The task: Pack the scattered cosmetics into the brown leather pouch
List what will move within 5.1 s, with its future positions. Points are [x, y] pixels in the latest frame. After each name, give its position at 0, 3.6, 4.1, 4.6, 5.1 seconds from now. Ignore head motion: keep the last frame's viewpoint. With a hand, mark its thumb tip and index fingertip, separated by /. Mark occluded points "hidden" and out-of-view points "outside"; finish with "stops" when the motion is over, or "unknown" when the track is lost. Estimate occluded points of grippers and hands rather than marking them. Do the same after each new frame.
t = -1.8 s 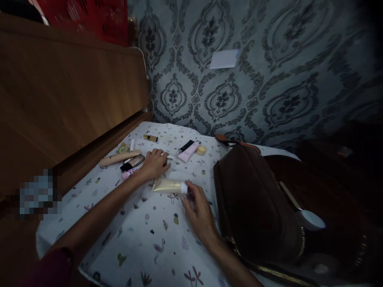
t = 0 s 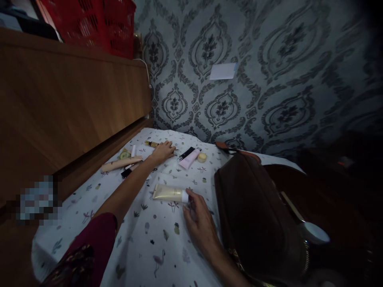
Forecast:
brown leather pouch: [281, 222] hidden [285, 229] [275, 221] [270, 218]
left hand: [174, 155]/[174, 151] [224, 151]/[222, 148] [203, 177]/[210, 176] [214, 181]/[217, 177] [217, 183]/[212, 170]

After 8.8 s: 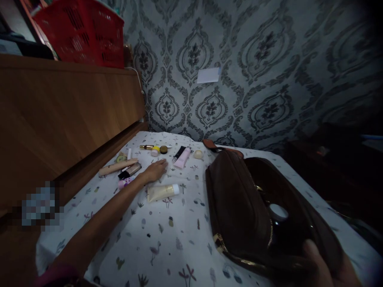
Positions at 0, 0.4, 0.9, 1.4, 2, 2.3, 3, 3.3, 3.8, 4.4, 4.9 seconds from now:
cream tube with white cap: [163, 192] [163, 192] [163, 192] [162, 192] [161, 191] [160, 193] [166, 173] stops
yellow jar: [156, 149] [156, 149] [156, 149] [156, 149] [156, 148] [158, 150] [159, 160] [156, 160] [168, 183] [169, 194] [176, 201]
small pale pink jar: [154, 153] [154, 153] [154, 153] [154, 153] hidden hidden hidden hidden hidden [163, 193] [172, 201]
small gold and black bottle: [147, 147] [147, 147] [147, 147] [147, 147] [147, 147] [144, 148] [147, 156] [149, 159] [155, 167] stops
left hand: [164, 170]/[167, 166] [177, 181]/[179, 179] [212, 212]/[214, 195] [178, 197]/[184, 187] [158, 154]/[159, 152] [157, 153]/[158, 151] [157, 166]/[159, 159] [157, 167]/[156, 158] [169, 193]/[170, 173] [169, 205]/[170, 184] [177, 211]/[177, 194]

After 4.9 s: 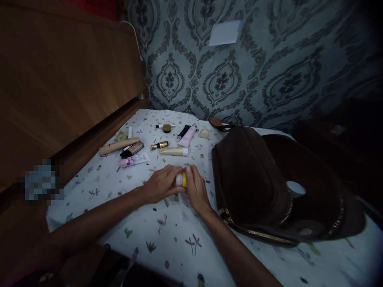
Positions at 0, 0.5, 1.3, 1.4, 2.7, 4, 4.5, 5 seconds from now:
yellow jar: [184, 179] [190, 177] [194, 179] [198, 176] [191, 170] [190, 172] [198, 172] [234, 183]
small pale pink jar: [179, 179] [185, 176] [188, 176] [191, 174] [183, 170] [183, 172] [186, 174] hidden
left hand: [185, 189]/[184, 172] [189, 180]/[186, 172] [190, 171]/[189, 172] [194, 180]/[190, 167] [186, 166]/[182, 172] [191, 180]/[189, 168] [190, 181]/[186, 165] [212, 188]/[209, 168]
right hand: [187, 167]/[184, 176] [196, 168]/[189, 176] [199, 168]/[196, 176] [202, 166]/[198, 175] [196, 163]/[188, 168] [190, 165]/[189, 171] [187, 171]/[189, 169] [206, 181]/[209, 170]

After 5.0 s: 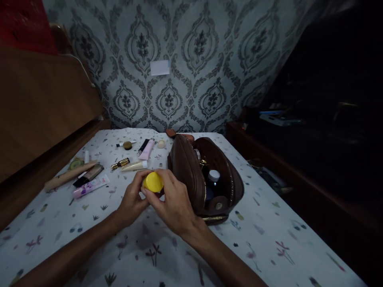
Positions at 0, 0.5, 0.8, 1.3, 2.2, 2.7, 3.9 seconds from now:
yellow jar: [154, 183] [151, 178] [156, 182] [158, 184] [209, 200] [208, 216] [255, 166]
small pale pink jar: hidden hidden hidden hidden hidden [194, 213] [238, 168]
left hand: [156, 192]/[153, 175] [160, 187]/[153, 179] [158, 190]/[157, 176] [159, 195]/[161, 188] [216, 228]/[214, 174] [207, 239]/[208, 186] [192, 215]/[200, 193]
right hand: [145, 187]/[148, 177] [147, 186]/[151, 172] [150, 186]/[152, 177] [150, 190]/[152, 179] [200, 209]/[204, 182] [203, 229]/[205, 197] [252, 164]/[248, 159]

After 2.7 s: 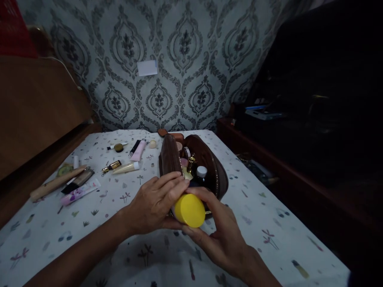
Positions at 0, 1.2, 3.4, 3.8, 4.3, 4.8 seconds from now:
brown leather pouch: [193, 166] [195, 177] [196, 180] [196, 179] [194, 179] [191, 178]
yellow jar: [190, 210] [232, 159] hidden [173, 159] [173, 159] hidden
small pale pink jar: [176, 209] [216, 162] hidden hidden hidden hidden
left hand: [189, 233]/[190, 182] [178, 212]/[185, 189] [177, 207]/[183, 190] stops
right hand: [184, 224]/[186, 193] [227, 158]/[225, 153] [174, 156]/[172, 151] [181, 165]/[180, 160] [181, 165]/[180, 163] [179, 147]/[174, 143]

